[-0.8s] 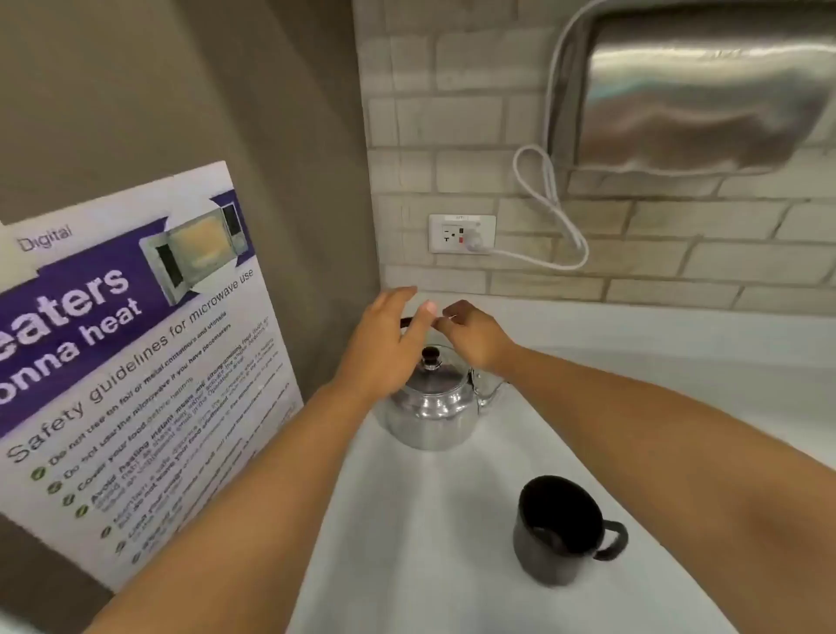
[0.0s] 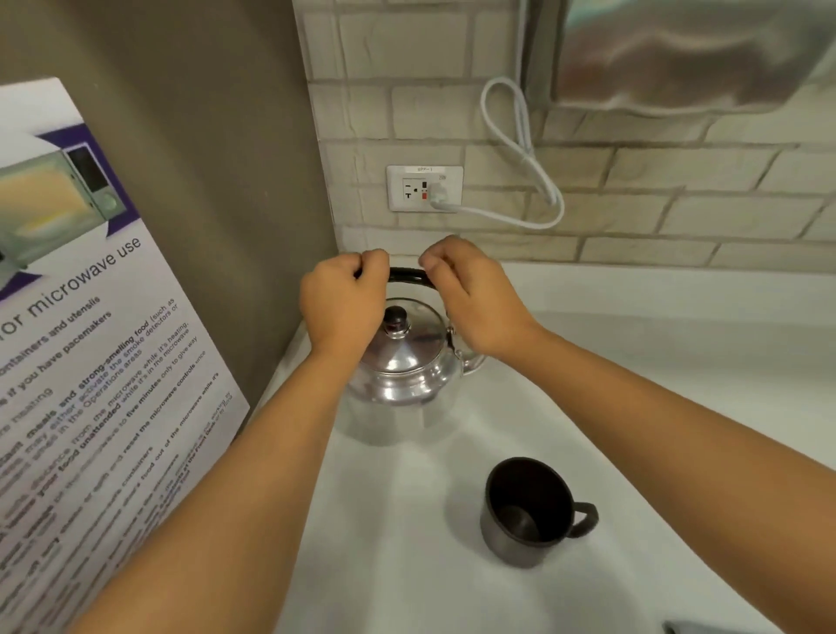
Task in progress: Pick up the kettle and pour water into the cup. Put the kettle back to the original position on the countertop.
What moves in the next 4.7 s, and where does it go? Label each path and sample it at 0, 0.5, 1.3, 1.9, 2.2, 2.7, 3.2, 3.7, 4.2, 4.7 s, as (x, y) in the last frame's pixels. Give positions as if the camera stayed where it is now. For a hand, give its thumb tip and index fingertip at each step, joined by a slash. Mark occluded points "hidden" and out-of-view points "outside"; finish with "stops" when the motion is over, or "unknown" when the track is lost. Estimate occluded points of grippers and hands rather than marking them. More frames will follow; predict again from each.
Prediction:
silver kettle with black handle: (398, 366) (375, 498) (400, 545) (406, 541) (397, 531) (394, 519) (395, 524) (397, 525) (396, 492) (389, 397)
left hand: (369, 257)/(364, 296) (347, 316)/(329, 361) (404, 337)/(378, 391) (428, 328)/(403, 383) (427, 317)/(396, 365) (435, 304)/(398, 345) (437, 313)/(408, 354) (413, 328)/(387, 377) (376, 299)/(370, 337) (369, 279)/(366, 313)
right hand: (433, 256)/(423, 269) (579, 457)/(572, 497) (583, 477)/(588, 526) (584, 478)/(591, 529) (586, 478)/(590, 527) (586, 479)/(591, 531) (587, 479)/(590, 530) (586, 480)/(591, 529) (581, 480)/(584, 527) (452, 303)/(452, 297)

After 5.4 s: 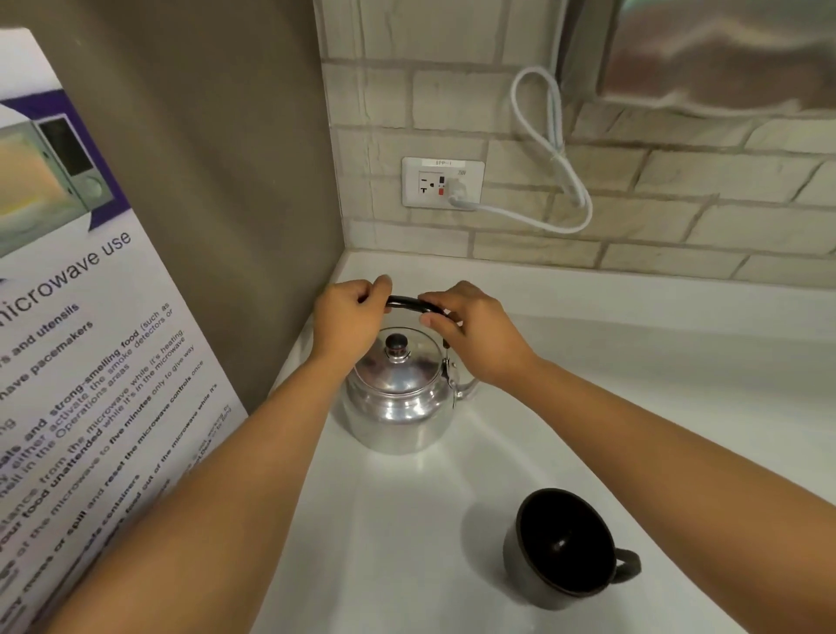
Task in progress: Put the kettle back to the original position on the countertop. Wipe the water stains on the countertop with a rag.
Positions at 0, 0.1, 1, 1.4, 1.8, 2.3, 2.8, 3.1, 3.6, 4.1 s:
gray folded rag: outside outside outside outside outside (647, 556) outside (448, 546) (452, 548) outside
left hand: (380, 280)/(383, 312) (376, 287)/(386, 298) (374, 313)/(386, 317) (402, 326)/(403, 310) (438, 578)/(422, 529) (442, 597)/(420, 533) (387, 597)/(389, 539) (370, 592)/(376, 535) (365, 591)/(373, 532) (371, 598)/(375, 538)
right hand: (425, 313)/(417, 294) (428, 311)/(425, 287) (435, 319)/(433, 326) (500, 327)/(489, 314) outside (624, 592)/(612, 525) outside (401, 587)/(418, 519) (399, 587)/(417, 520) outside

